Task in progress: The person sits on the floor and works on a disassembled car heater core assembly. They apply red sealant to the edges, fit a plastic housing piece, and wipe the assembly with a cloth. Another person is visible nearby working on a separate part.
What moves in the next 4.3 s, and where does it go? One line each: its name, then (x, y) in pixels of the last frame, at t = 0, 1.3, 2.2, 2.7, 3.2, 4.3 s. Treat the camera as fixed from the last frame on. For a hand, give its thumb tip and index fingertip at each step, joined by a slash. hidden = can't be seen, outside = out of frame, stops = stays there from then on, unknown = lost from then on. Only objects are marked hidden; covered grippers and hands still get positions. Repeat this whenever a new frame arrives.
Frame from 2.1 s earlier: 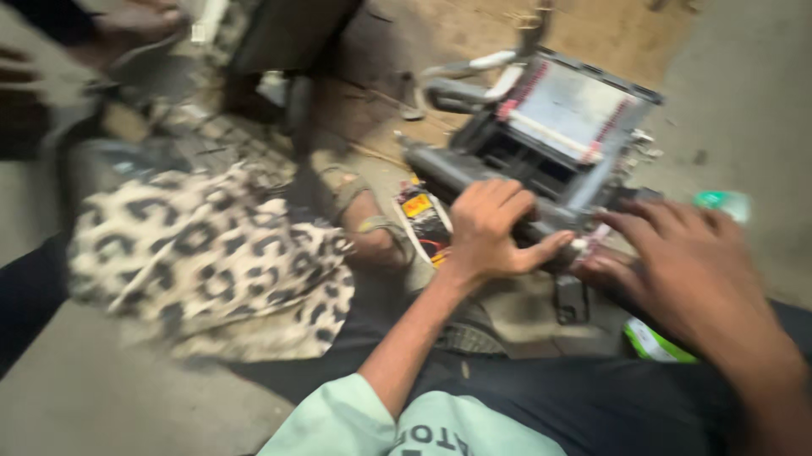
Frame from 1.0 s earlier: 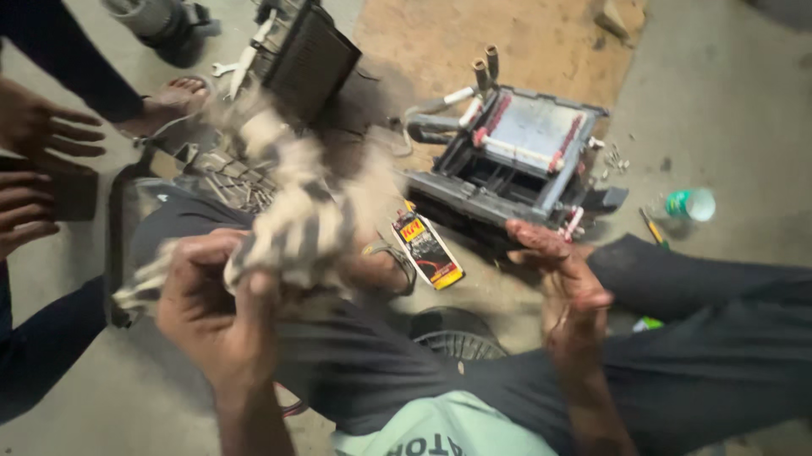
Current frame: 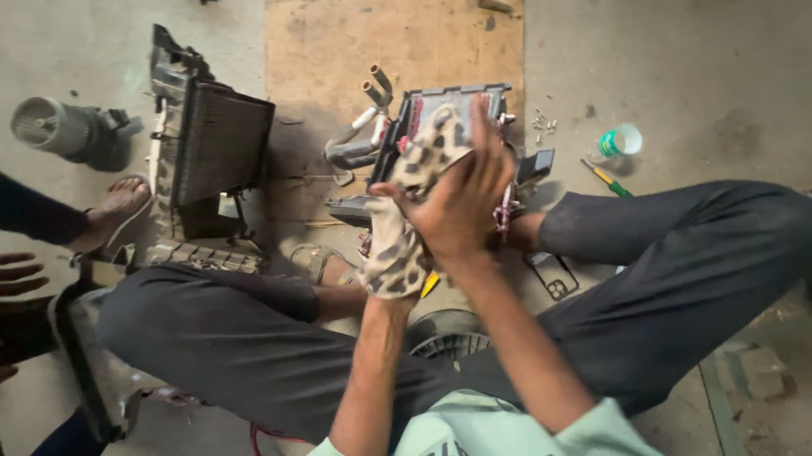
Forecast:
leopard-print cloth: (412, 203) (392, 207) (428, 220) (419, 241) (419, 235) (486, 262)
left hand: (414, 211)/(407, 179) (412, 192)/(398, 175) (441, 205)/(437, 183) (445, 221)/(443, 199) (424, 224)/(423, 204) (498, 283)/(504, 245)
right hand: (382, 186)/(466, 127) (368, 220)/(406, 171) (516, 252)/(452, 189) (525, 299)/(447, 243) (591, 287)/(465, 262) (607, 335)/(544, 268)

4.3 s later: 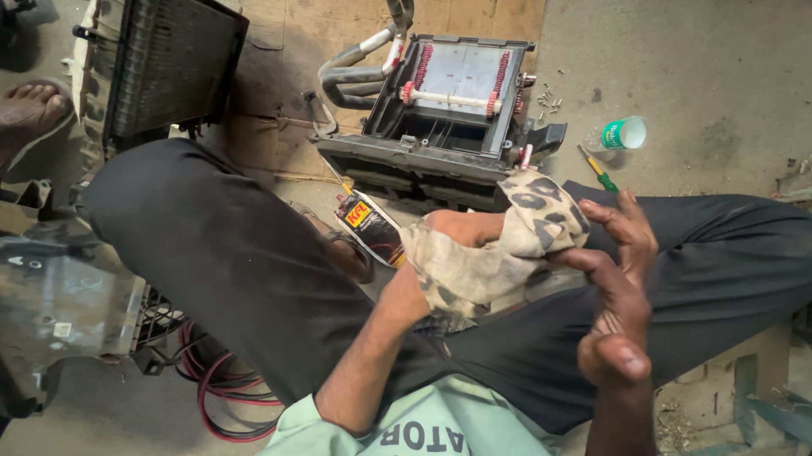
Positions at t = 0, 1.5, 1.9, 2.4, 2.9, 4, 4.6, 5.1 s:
leopard-print cloth: (501, 251) (443, 231) (423, 257) (457, 186) (441, 218) (508, 225) (475, 215) (486, 228)
left hand: (512, 276)/(523, 234) (477, 206)/(486, 181) (432, 230)/(437, 208) (463, 193)/(472, 177) (478, 194)/(486, 184) (499, 253)/(506, 249) (485, 252)/(490, 252) (480, 245)/(486, 251)
right hand: (646, 357)/(554, 262) (584, 358)/(514, 219) (599, 346)/(494, 234) (444, 409)/(516, 346) (565, 231)/(451, 195) (399, 325)/(425, 209) (371, 317)/(416, 190) (359, 361)/(368, 243)

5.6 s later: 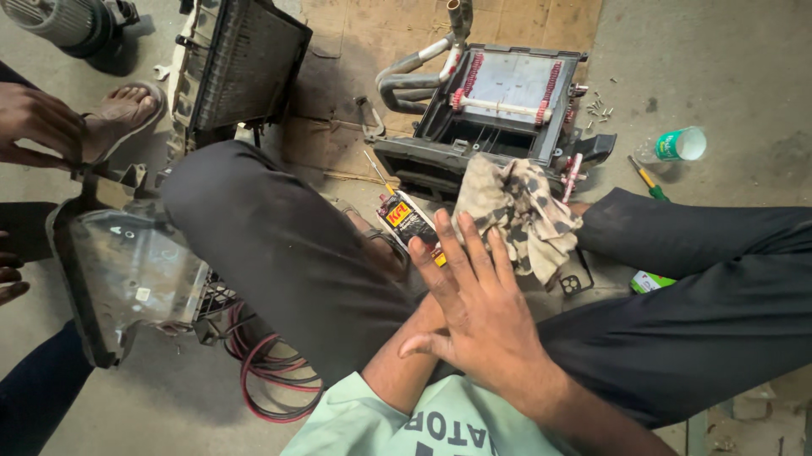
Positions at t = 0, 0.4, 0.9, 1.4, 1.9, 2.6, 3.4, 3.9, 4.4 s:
leopard-print cloth: (518, 213) (479, 203) (592, 253) (580, 207) (672, 254) (673, 281) (518, 35) (459, 44) (439, 57)
black heater core housing with pipes and gears: (492, 123) (492, 123) (492, 123) (492, 123) (492, 123) (492, 123) (489, 123) (513, 123) (505, 121)
left hand: (515, 228)/(521, 239) (490, 181)/(502, 194) (626, 315)/(594, 274) (645, 361)/(643, 244) (650, 300)/(658, 296) (575, 270)/(540, 247) (428, 96)/(400, 73) (432, 113)/(420, 65) (443, 97)/(385, 52)
right hand: (400, 353)/(416, 239) (437, 323)/(469, 209) (545, 254)/(539, 223) (581, 248)/(585, 225) (682, 269)/(702, 256) (755, 282)/(774, 283) (520, 43)/(526, 41) (459, 47)/(468, 61) (446, 64)/(447, 69)

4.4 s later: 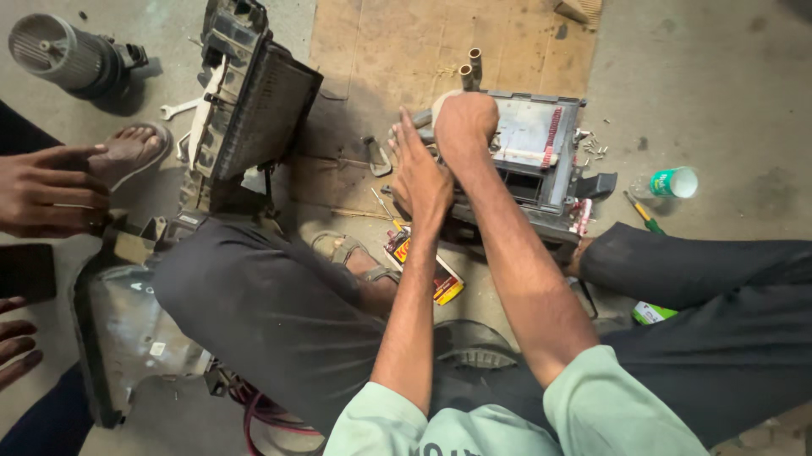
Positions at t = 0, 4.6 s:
left hand: (452, 146)/(398, 106) (443, 174)/(475, 191)
right hand: (453, 115)/(454, 119) (419, 183)/(445, 182)

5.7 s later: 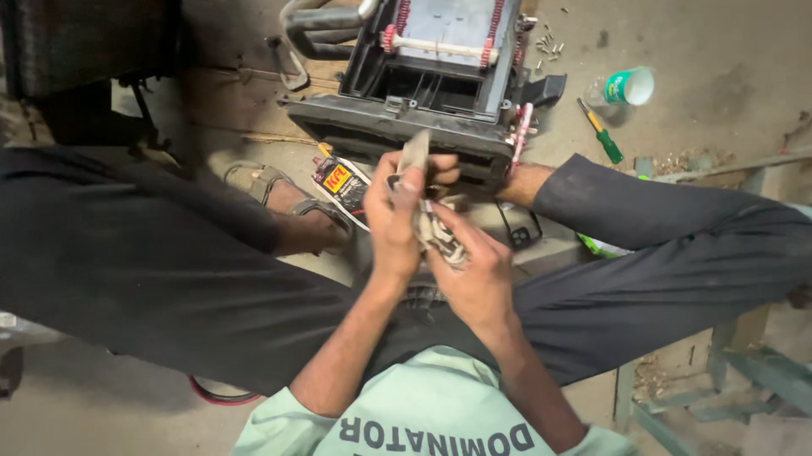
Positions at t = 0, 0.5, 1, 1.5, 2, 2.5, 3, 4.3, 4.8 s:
leopard-print cloth: (429, 209) (487, 222) (548, 181) (539, 109) (540, 106) (528, 141) (564, 140) stops
black heater core housing with pipes and gears: (429, 73) (429, 73) (429, 73) (429, 74) (431, 69) (436, 68) (429, 67) (384, 79) (383, 78)
left hand: (409, 176)/(425, 159) (481, 218)/(475, 200) (464, 173)/(431, 179) (458, 93)/(446, 111) (458, 92)/(444, 116) (462, 89)/(450, 110) (447, 76)/(437, 100) (266, 103)/(276, 128) (249, 101)/(276, 127)
right hand: (433, 246)/(441, 206) (461, 222)/(474, 210) (575, 180)/(604, 190) (542, 91)/(551, 69) (538, 122)/(527, 96) (534, 149)/(537, 88) (583, 112)/(612, 95) (516, 10)/(508, 33) outside/(514, 44)

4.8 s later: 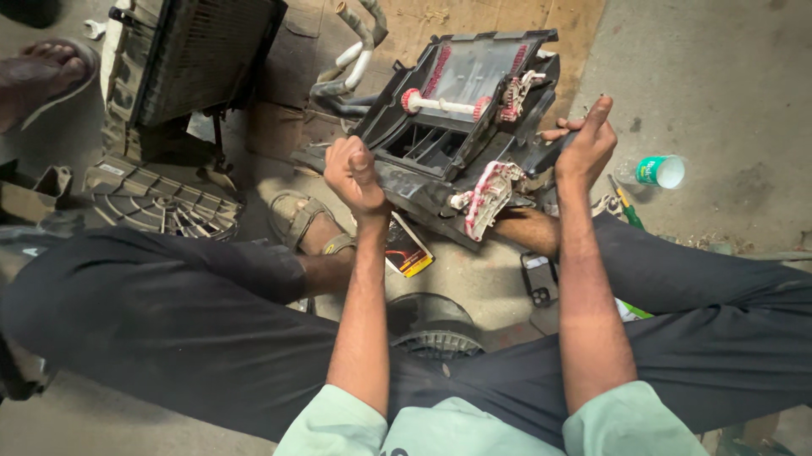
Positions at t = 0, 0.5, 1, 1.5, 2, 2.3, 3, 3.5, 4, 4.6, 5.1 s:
black heater core housing with pipes and gears: (450, 137) (449, 135) (443, 129) (457, 109) (466, 97) (446, 111) (454, 118) (465, 110) (432, 109) (432, 113) (411, 130)
left hand: (357, 154)/(361, 173) (342, 138)/(352, 161) (334, 122)/(342, 128) (359, 83)/(363, 116) (347, 95)/(343, 118) (338, 105)/(329, 120) (365, 111)/(340, 107) (415, 144)/(384, 117) (440, 215)/(375, 173) (471, 203)/(432, 183) (480, 213)/(446, 179)
right hand: (614, 94)/(574, 123) (659, 102)/(601, 102) (803, 19)/outside (498, 208)/(511, 172) (463, 198)/(477, 169) (469, 203)/(480, 172) (442, 231)/(453, 172) (409, 190)/(406, 162) (481, 267)/(440, 203) (494, 296)/(454, 245) (483, 258)/(462, 184)

